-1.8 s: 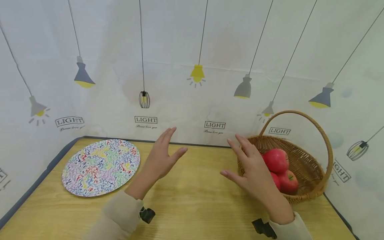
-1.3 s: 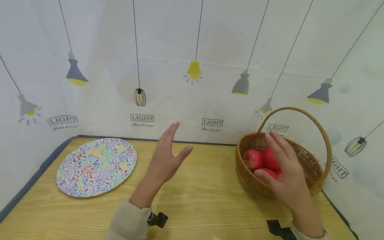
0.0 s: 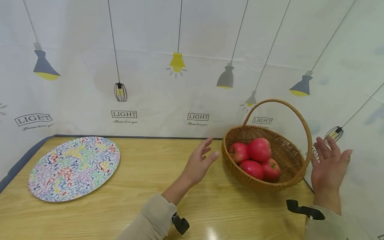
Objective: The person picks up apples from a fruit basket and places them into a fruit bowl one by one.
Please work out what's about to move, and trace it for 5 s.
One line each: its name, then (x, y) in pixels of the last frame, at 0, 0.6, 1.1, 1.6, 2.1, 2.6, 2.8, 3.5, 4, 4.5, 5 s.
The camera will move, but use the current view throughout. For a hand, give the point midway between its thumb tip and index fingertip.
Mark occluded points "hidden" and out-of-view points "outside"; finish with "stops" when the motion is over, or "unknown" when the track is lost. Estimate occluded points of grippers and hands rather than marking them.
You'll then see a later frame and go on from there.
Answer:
wicker basket: (264, 159) (264, 159) (263, 157) (260, 156) (252, 155) (244, 152) (240, 151) (227, 148) (220, 146) (213, 146) (206, 145)
red apple: (259, 149) (259, 149) (259, 148) (256, 147) (248, 145) (241, 143) (237, 143) (225, 141) (217, 139) (212, 139) (205, 137)
red apple: (251, 170) (251, 170) (250, 168) (247, 167) (238, 165) (231, 163) (226, 163) (213, 159) (206, 158) (199, 158) (191, 157)
left hand: (215, 143) (227, 157) (227, 156) (223, 153) (217, 151) (211, 146) (207, 143) (194, 138) (188, 136) (182, 136) (174, 136)
right hand: (331, 141) (321, 144) (305, 144) (297, 145) (285, 146) (278, 146) (274, 145) (259, 144) (252, 144) (247, 143) (240, 145)

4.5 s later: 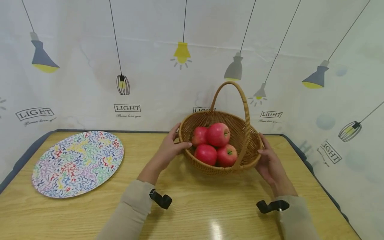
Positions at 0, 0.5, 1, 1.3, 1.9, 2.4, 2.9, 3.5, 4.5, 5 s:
wicker basket: (220, 143) (213, 141) (208, 140) stops
red apple: (218, 135) (211, 133) (207, 133) (203, 133) (204, 133) stops
red apple: (205, 155) (198, 154) (194, 154) stops
left hand: (187, 132) (179, 131) (173, 131) (169, 132) (172, 128) (176, 123) (188, 123) (202, 124) (216, 125) (213, 130)
right hand: (255, 139) (248, 141) (244, 138) (240, 134) stops

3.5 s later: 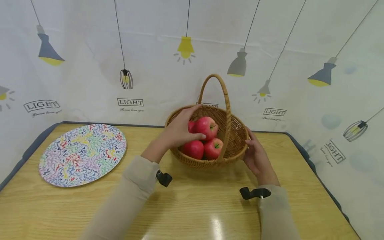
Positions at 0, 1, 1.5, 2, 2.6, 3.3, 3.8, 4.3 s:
red apple: (206, 128) (206, 128) (208, 127) (208, 127) (207, 120) (186, 112) (159, 110) (134, 118)
left hand: (203, 120) (217, 121) (215, 126) (214, 126) (214, 120) (193, 110) (166, 107) (140, 111)

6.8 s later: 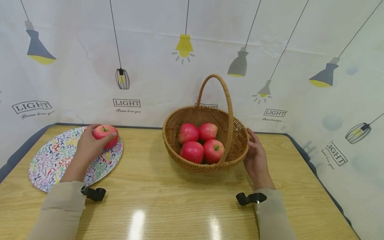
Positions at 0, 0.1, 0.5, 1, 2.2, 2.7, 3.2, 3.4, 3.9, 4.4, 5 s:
left hand: (112, 127) (112, 127) (111, 127) (114, 118) (151, 102) (159, 102) (182, 115) (183, 117) (189, 123) (193, 130) (196, 135)

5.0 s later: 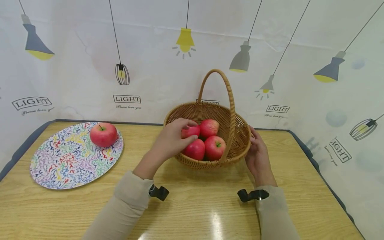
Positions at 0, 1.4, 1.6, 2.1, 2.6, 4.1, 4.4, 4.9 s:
red apple: (194, 149) (194, 149) (194, 149) (197, 149) (197, 150) (204, 142) (203, 140) (197, 136)
left hand: (197, 131) (201, 143) (200, 143) (198, 146) (201, 148) (205, 143) (205, 141) (202, 135)

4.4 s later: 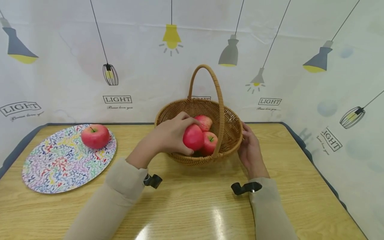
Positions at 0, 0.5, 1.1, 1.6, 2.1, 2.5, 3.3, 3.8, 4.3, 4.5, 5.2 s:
red apple: (193, 137) (187, 133) (183, 132) (180, 129) (194, 137) (202, 141) (202, 142) (201, 142) (201, 143) (201, 144) (179, 132)
left hand: (197, 137) (193, 132) (190, 130) (186, 128) (199, 136) (206, 140) (207, 140) (206, 142) (206, 143) (206, 143) (186, 132)

